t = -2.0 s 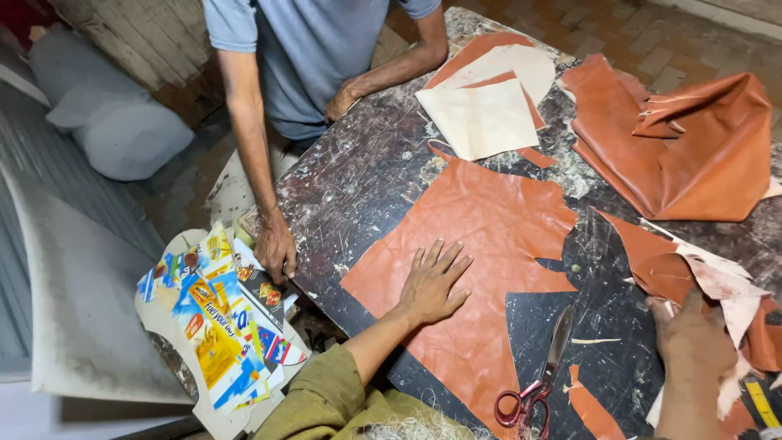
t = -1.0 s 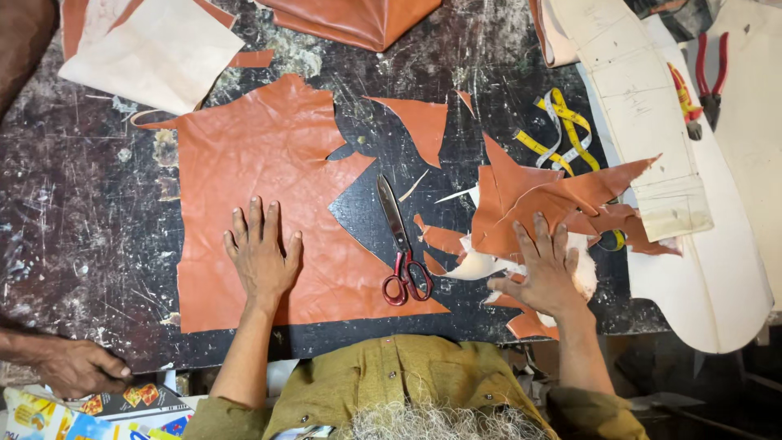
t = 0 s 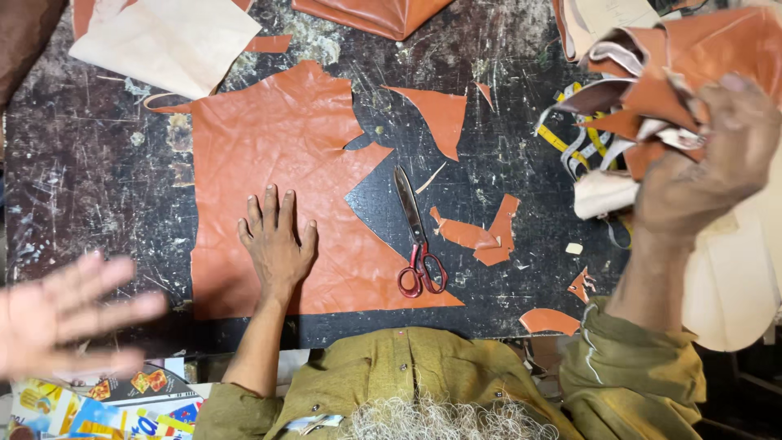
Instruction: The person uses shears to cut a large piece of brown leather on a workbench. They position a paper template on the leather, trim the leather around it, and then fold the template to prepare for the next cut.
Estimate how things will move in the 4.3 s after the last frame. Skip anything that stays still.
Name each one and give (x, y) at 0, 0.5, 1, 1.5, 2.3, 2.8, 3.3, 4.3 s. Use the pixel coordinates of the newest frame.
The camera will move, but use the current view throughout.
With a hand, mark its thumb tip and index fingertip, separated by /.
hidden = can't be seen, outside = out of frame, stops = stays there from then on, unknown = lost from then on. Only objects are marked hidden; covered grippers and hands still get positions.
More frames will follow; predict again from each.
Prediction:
red-handled shears: (418, 241) (418, 241) (418, 241) (418, 241) (418, 241) (418, 241) (418, 241) (414, 225)
bunch of brown leather scraps: (678, 98) (477, 104) (614, 94) (600, 109) stops
small V-shaped leather offcut: (485, 236) (485, 236) (485, 236) (479, 230) (499, 249) (488, 221) (522, 202) (586, 167)
right hand: (674, 145)/(676, 97) (468, 137)/(450, 107) (541, 136)/(564, 82) (470, 246)/(471, 233) unknown

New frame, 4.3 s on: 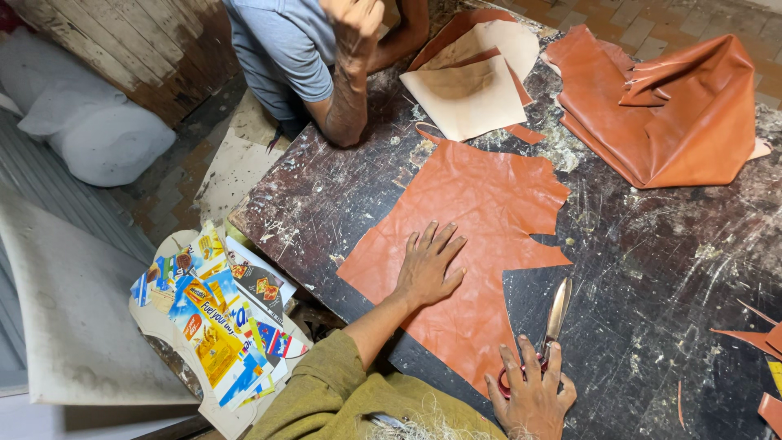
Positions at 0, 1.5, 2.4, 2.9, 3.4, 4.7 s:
red-handled shears: (546, 346) (553, 369) (503, 377) (459, 354) (471, 349) (484, 333)
left hand: (463, 272)/(462, 239) (484, 317)/(497, 312) (507, 383)/(501, 374) (450, 342)/(454, 343) (458, 339)/(462, 338) (461, 328)/(470, 321)
right hand: (490, 382)/(504, 348) (555, 375)/(559, 367) (485, 413)/(506, 388) (435, 374)/(457, 364) (430, 365)/(449, 362) (450, 362)/(449, 374)

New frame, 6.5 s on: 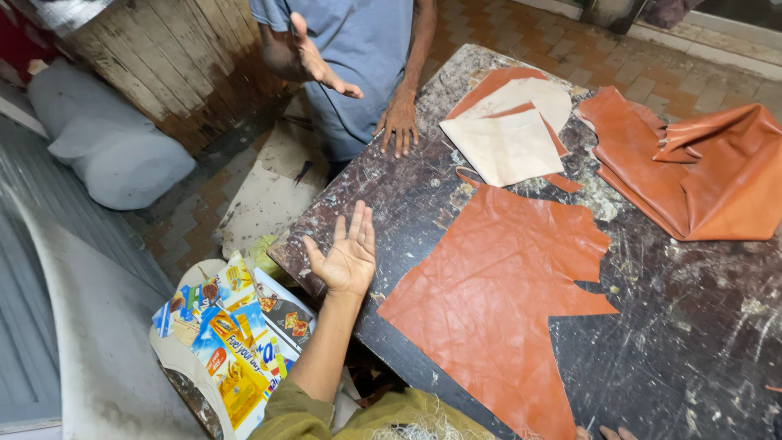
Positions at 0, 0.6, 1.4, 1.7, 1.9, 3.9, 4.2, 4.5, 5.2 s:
left hand: (299, 237)/(341, 214) (325, 241)/(367, 216) (346, 250)/(385, 231) (347, 251)/(386, 232) (350, 251)/(390, 233) (421, 333)/(462, 312) (467, 360)/(475, 324) (539, 380)/(524, 337) (540, 370)/(527, 332)
right hand: (594, 407)/(610, 413) (579, 437)/(602, 439) (568, 439)/outside stops

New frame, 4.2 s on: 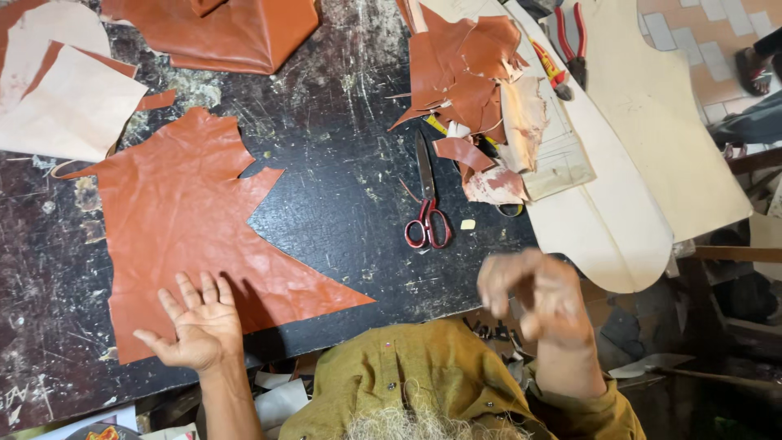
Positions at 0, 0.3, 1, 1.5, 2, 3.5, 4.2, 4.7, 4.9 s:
long cereal-box cardboard template: (556, 141) (556, 141) (471, 36) (485, 24) (413, 142) (390, 101) stops
left hand: (137, 335)/(162, 289) (250, 270)/(214, 254) (243, 263)/(212, 249) (241, 263)/(208, 246) (231, 266)/(192, 255) stops
right hand: (519, 314)/(499, 287) (584, 186)/(596, 179) (504, 172)/(497, 137) (528, 142)/(546, 117) (414, 187)/(422, 167) (298, 316)/(256, 290) (341, 312)/(308, 290) (364, 316)/(333, 293) (378, 309)/(350, 287)

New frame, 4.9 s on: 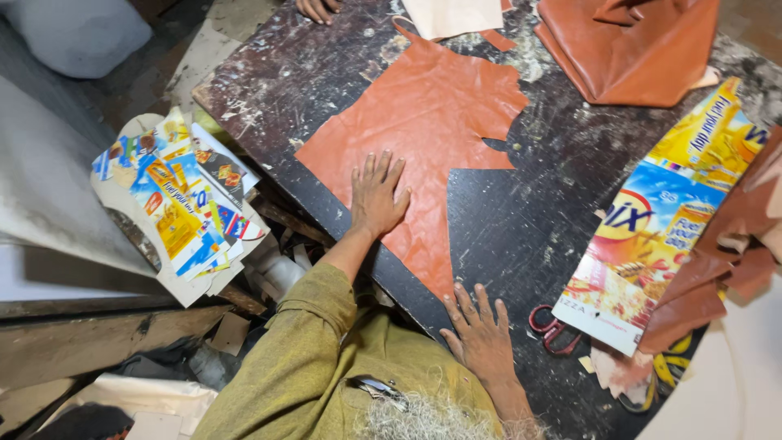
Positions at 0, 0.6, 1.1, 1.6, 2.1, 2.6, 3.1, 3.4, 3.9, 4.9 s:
bunch of brown leather scraps: (715, 263) (715, 263) (715, 263) (699, 250) (649, 260) (652, 255) (602, 257) (632, 248) outside (641, 318)
long cereal-box cardboard template: (654, 220) (654, 220) (654, 220) (586, 181) (562, 165) stops
white paper sleeve template: (733, 379) (733, 379) (733, 379) (733, 379) (733, 379) (733, 379) (733, 379) (733, 379) (733, 379) outside
left hand: (411, 190)/(403, 155) (360, 174)/(374, 136) (422, 223)/(426, 235) (441, 242)/(435, 244) (442, 241)/(434, 242) (441, 241)/(434, 241) (441, 242)/(433, 241) (441, 242)/(433, 242) (440, 242)/(431, 242) (456, 251)/(446, 202)
right hand: (453, 334)/(458, 297) (648, 394)/(664, 386) (699, 336)/(744, 340) (600, 239)/(610, 232) (625, 252)/(684, 226) (672, 280)/(684, 255) (565, 279)/(582, 234) (655, 291)/(674, 257) outside outside

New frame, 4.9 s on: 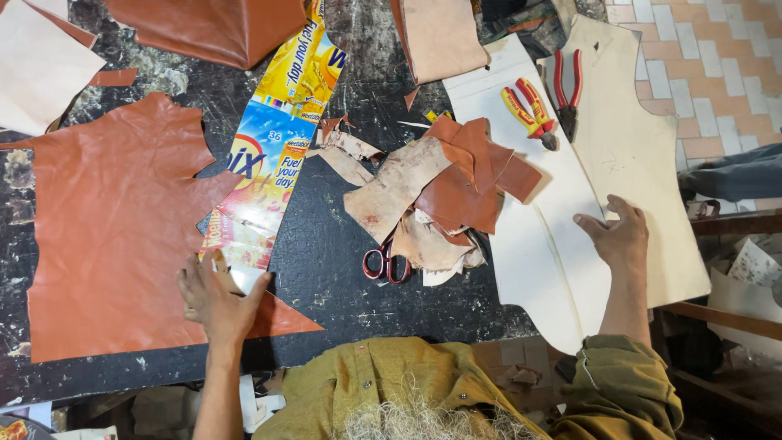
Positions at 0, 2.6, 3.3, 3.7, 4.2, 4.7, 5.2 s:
white paper sleeve template: (538, 202) hidden (159, 299) (161, 299) (175, 297) (291, 239) (437, 116)
left hand: (265, 280)/(211, 254) (31, 349)/(38, 339) (64, 370)/(29, 328) (55, 365)/(22, 329) (58, 363)/(23, 326) (49, 351)/(15, 320) (169, 325)/(142, 293)

